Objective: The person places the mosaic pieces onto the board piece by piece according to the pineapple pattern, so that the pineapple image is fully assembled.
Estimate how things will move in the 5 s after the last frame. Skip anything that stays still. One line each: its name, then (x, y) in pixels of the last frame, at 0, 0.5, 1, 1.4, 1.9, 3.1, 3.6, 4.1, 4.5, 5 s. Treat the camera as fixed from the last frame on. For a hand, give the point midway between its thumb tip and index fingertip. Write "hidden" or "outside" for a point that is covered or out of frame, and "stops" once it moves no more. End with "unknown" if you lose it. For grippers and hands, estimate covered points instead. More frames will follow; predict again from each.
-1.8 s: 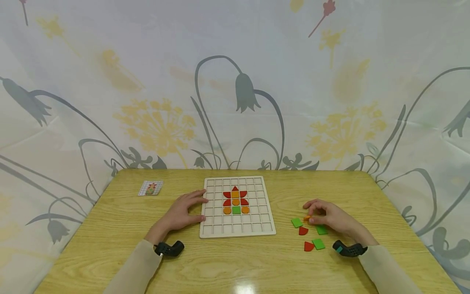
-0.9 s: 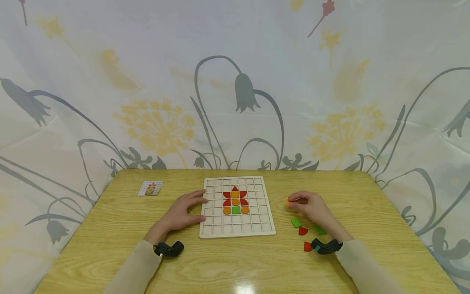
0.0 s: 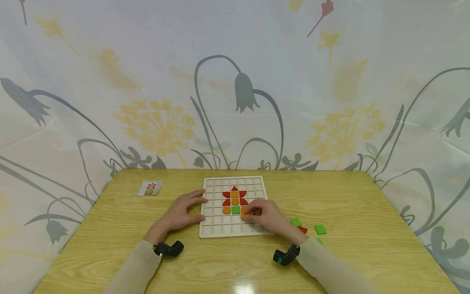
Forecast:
green square mosaic piece: (296, 221) (296, 221) (296, 221) (296, 221) (296, 221) (295, 222) (295, 221) (296, 218) (296, 214) (283, 210)
right hand: (246, 215) (239, 221) (240, 219) (240, 219) (246, 213) (294, 218) (293, 218) (294, 215) (293, 212) (282, 210)

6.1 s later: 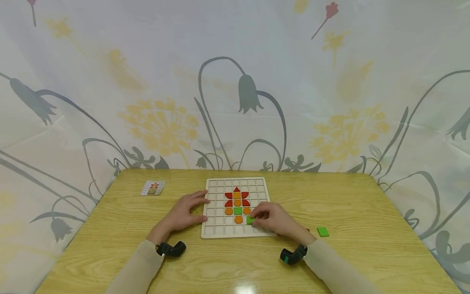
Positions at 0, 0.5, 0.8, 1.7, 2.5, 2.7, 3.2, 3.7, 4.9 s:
right hand: (253, 219) (252, 221) (251, 221) (250, 219) (251, 217) (258, 211) (301, 211) (319, 226) (318, 220)

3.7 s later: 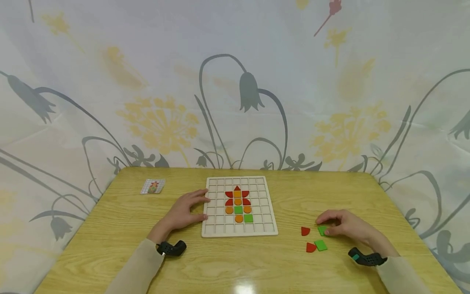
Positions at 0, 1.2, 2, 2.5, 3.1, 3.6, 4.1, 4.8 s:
green square mosaic piece: (323, 231) (323, 222) (309, 212) (280, 207) (242, 216) (232, 218) stops
right hand: (320, 225) (319, 219) (311, 208) (281, 206) (244, 215) (235, 219) stops

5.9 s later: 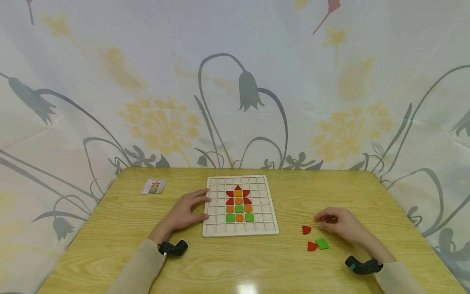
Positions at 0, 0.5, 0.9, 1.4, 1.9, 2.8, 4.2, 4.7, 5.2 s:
green square mosaic piece: (322, 243) (321, 244) (323, 239) (323, 221) (310, 214) (250, 224) (240, 227) stops
right hand: (316, 220) (320, 239) (322, 236) (323, 218) (309, 212) (253, 223) (244, 228) (243, 227) (264, 213)

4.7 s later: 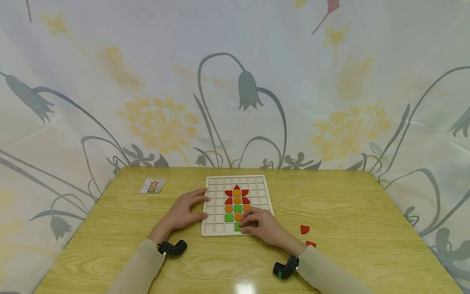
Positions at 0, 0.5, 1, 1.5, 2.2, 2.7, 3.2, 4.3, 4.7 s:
red quarter-circle mosaic piece: (305, 229) (305, 229) (305, 229) (304, 230) (304, 228) (302, 222) (292, 217) (251, 226) (249, 226)
right hand: (242, 227) (263, 213) (303, 214) (303, 222) (304, 226) (304, 221) (295, 216) (254, 223) (252, 223)

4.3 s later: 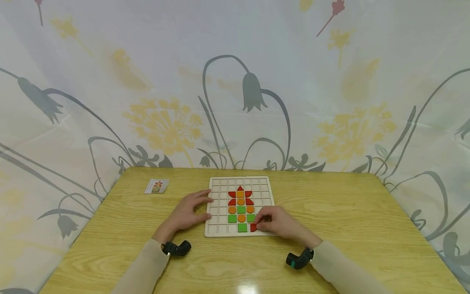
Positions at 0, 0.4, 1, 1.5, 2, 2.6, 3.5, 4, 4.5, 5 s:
red quarter-circle mosaic piece: (314, 248) (314, 248) (314, 248) (314, 248) (314, 248) (314, 248) (312, 245) (309, 240) (300, 225) (266, 219)
right hand: (257, 224) (255, 225) (256, 223) (272, 220) (304, 225) (311, 241) (311, 243) (310, 237) (301, 223) (268, 219)

